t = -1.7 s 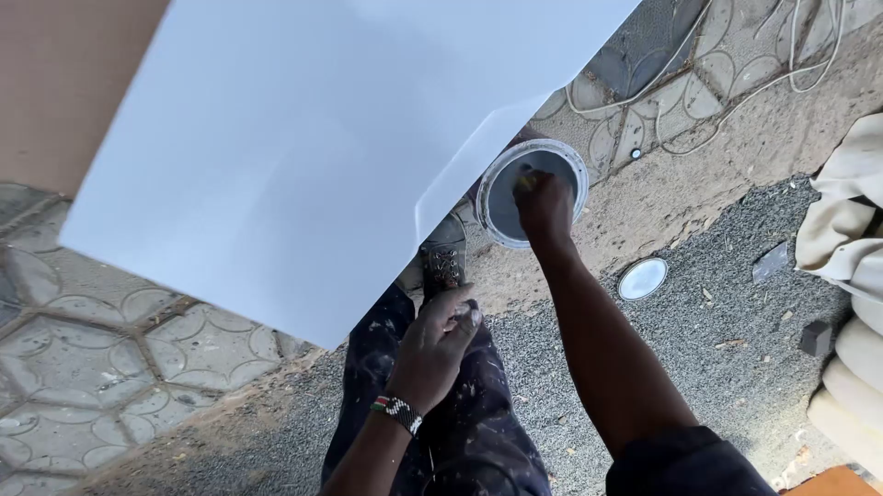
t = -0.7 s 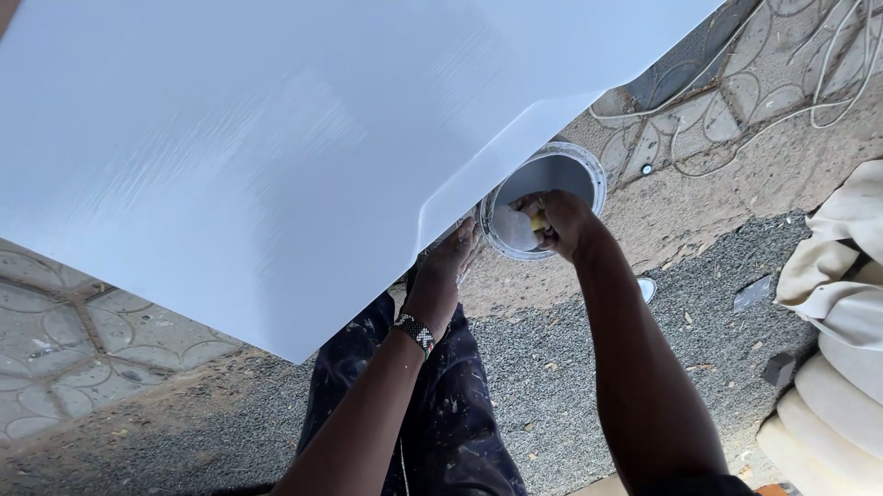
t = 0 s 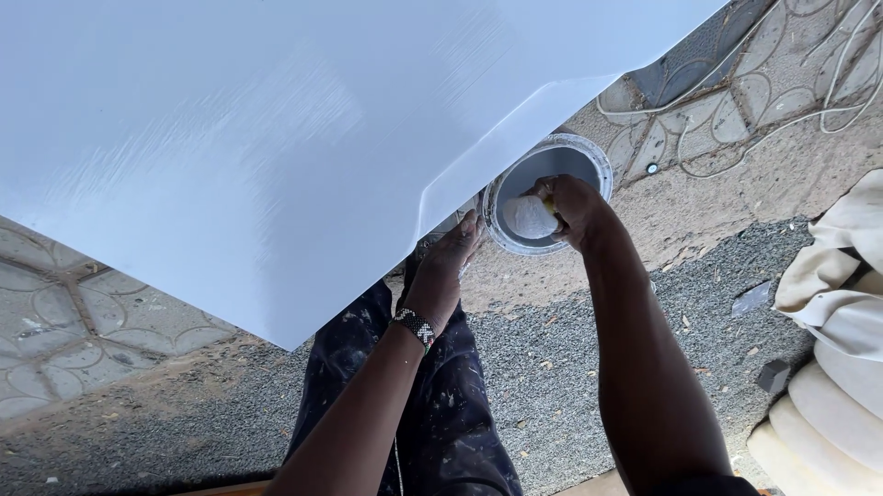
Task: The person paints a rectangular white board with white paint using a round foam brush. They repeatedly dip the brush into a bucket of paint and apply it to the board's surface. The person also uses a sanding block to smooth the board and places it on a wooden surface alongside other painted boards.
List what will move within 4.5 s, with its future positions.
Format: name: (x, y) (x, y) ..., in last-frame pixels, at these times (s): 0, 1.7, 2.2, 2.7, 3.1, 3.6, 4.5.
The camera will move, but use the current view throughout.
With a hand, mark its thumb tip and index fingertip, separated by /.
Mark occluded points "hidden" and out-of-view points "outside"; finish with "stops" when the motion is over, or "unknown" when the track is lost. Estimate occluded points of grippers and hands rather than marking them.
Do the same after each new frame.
round foam brush with yellow handle: (537, 214) outside (258, 221) (311, 164) outside (259, 165) outside
left hand: (471, 224)/(474, 208) outside outside outside outside unknown
right hand: (536, 197)/(535, 202) outside (286, 262)/(262, 225) (348, 174)/(337, 181) outside (308, 195)/(281, 169) outside

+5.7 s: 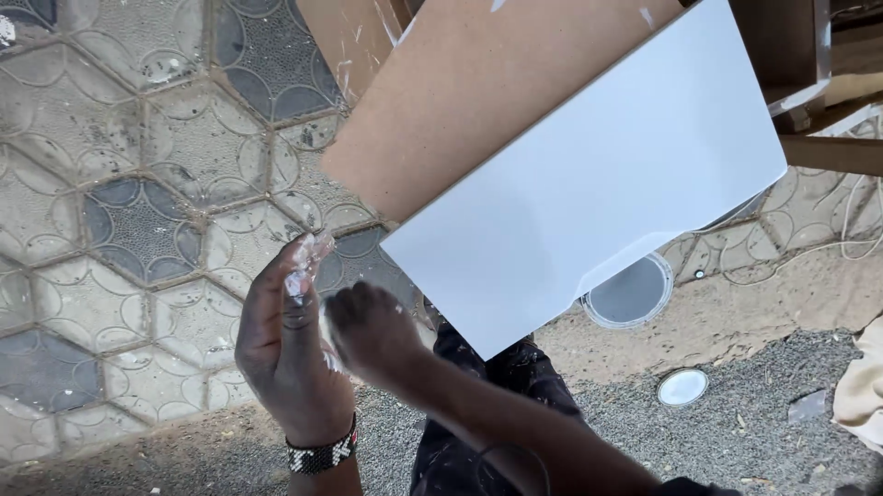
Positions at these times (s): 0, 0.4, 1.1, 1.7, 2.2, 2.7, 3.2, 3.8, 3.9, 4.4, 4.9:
round foam brush with yellow handle: (330, 322) (520, 317) (608, 355) (692, 356) (624, 372) (659, 369) (609, 275) (601, 280) (597, 297) (603, 310) (716, 280)
left hand: (302, 282)/(299, 254) (384, 321)/(381, 285) (603, 407)/(611, 394) (666, 365)/(678, 342) (583, 280)/(587, 266) (655, 312)/(650, 306) (596, 348)/(585, 322) (572, 330)/(569, 309) (573, 320)/(572, 306) (578, 297)/(580, 293) (618, 301)/(613, 279)
right hand: (345, 315)/(347, 311) (518, 321)/(525, 301) (624, 357)/(618, 347) (713, 375)/(705, 342) (660, 378)/(640, 352) (677, 375)/(671, 365) (602, 280)/(607, 277) (603, 283)/(599, 285) (604, 284)/(599, 285) (615, 294)/(602, 297) (733, 284)/(731, 269)

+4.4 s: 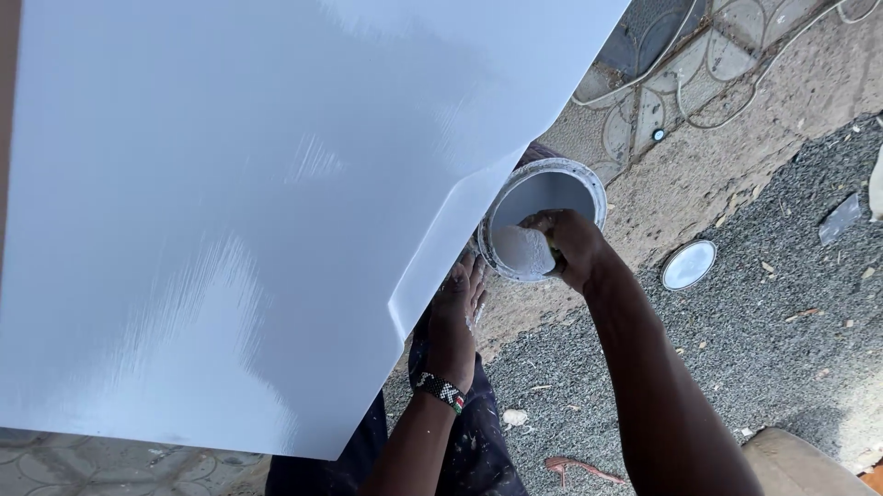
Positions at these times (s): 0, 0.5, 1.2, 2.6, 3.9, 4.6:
round foam brush with yellow handle: (527, 248) (638, 166) (590, 59) (556, 184) hidden (583, 137)
left hand: (459, 268)/(475, 249) (503, 261)/(496, 222) (510, 262)/(517, 216) (506, 259)/(514, 239) (508, 271)/(520, 248) (493, 272)/(505, 259)
right hand: (533, 222)/(521, 231) (664, 162)/(656, 137) (615, 61)/(634, 3) (568, 182)/(583, 163) unknown

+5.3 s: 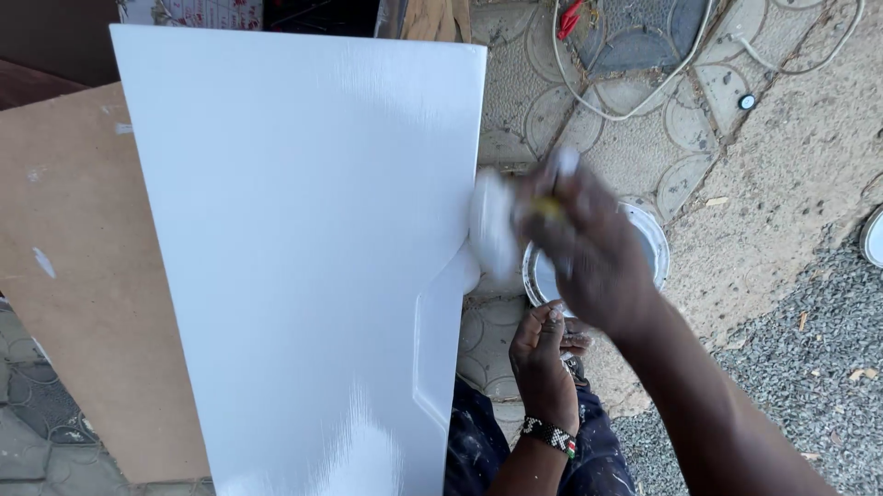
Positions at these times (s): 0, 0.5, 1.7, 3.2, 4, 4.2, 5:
round foam brush with yellow handle: (510, 220) (570, 12) (485, 195) (608, 224) (582, 232) (586, 266) (580, 301)
left hand: (555, 317)/(565, 307) (554, 324)/(567, 312) (559, 326)/(574, 315) (549, 415)/(560, 404) (549, 375)/(541, 337) (546, 361)/(539, 329) (527, 344)/(542, 318)
right hand: (530, 209)/(541, 218) (561, 12)/outside (488, 166)/(466, 146) (596, 230)/(610, 212) (579, 248)/(587, 237) (590, 248)/(591, 254) (586, 291)/(584, 297)

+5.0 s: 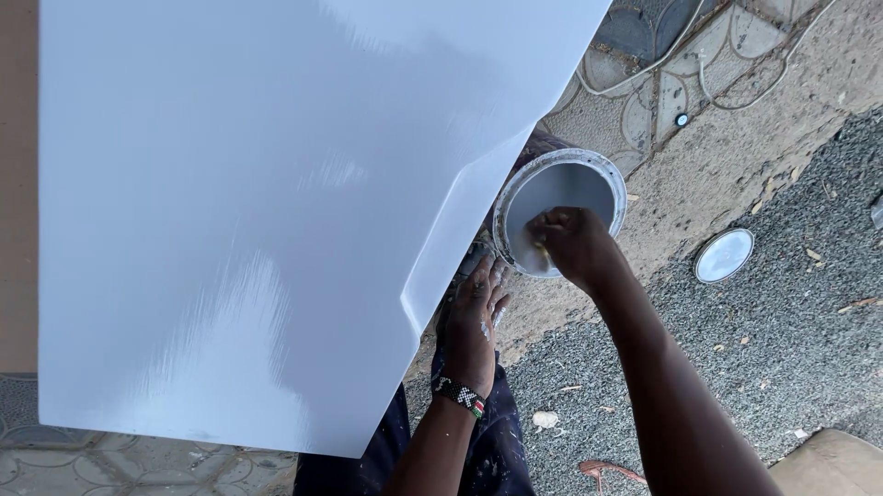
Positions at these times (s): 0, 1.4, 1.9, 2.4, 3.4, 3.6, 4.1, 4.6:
round foam brush with yellow handle: (531, 245) (500, 240) (550, 205) (558, 200) (531, 193) (499, 182) (416, 290) (577, 195)
left hand: (481, 274)/(490, 255) (480, 289)/(500, 259) (489, 279)/(500, 258) (492, 281)/(506, 265) (495, 285)/(518, 276) (496, 285)/(514, 276) (484, 308)/(500, 309) (495, 289)/(520, 284)
right hand: (541, 236)/(534, 243) (491, 244)/(526, 232) (524, 209)/(560, 195) (536, 199)/(572, 191) (555, 197)/(549, 171) (509, 159)/(505, 159) (413, 268)/(400, 256) (572, 203)/(589, 173)

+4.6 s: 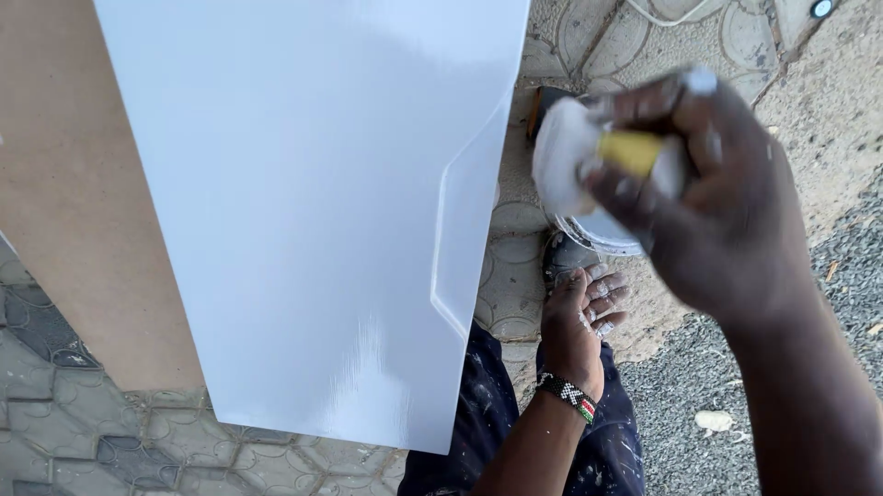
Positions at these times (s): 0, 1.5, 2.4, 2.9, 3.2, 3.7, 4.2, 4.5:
round foam brush with yellow handle: (600, 154) (490, 359) (492, 301) (529, 368) (470, 426) (518, 454) outside outside
left hand: (577, 274)/(610, 263) (462, 483)/outside outside outside outside outside outside outside
right hand: (591, 166)/(612, 126) (494, 368)/(497, 365) (476, 327)/(493, 299) (544, 380)/(536, 376) (490, 408)/(479, 417) (535, 470)/(528, 465) outside outside

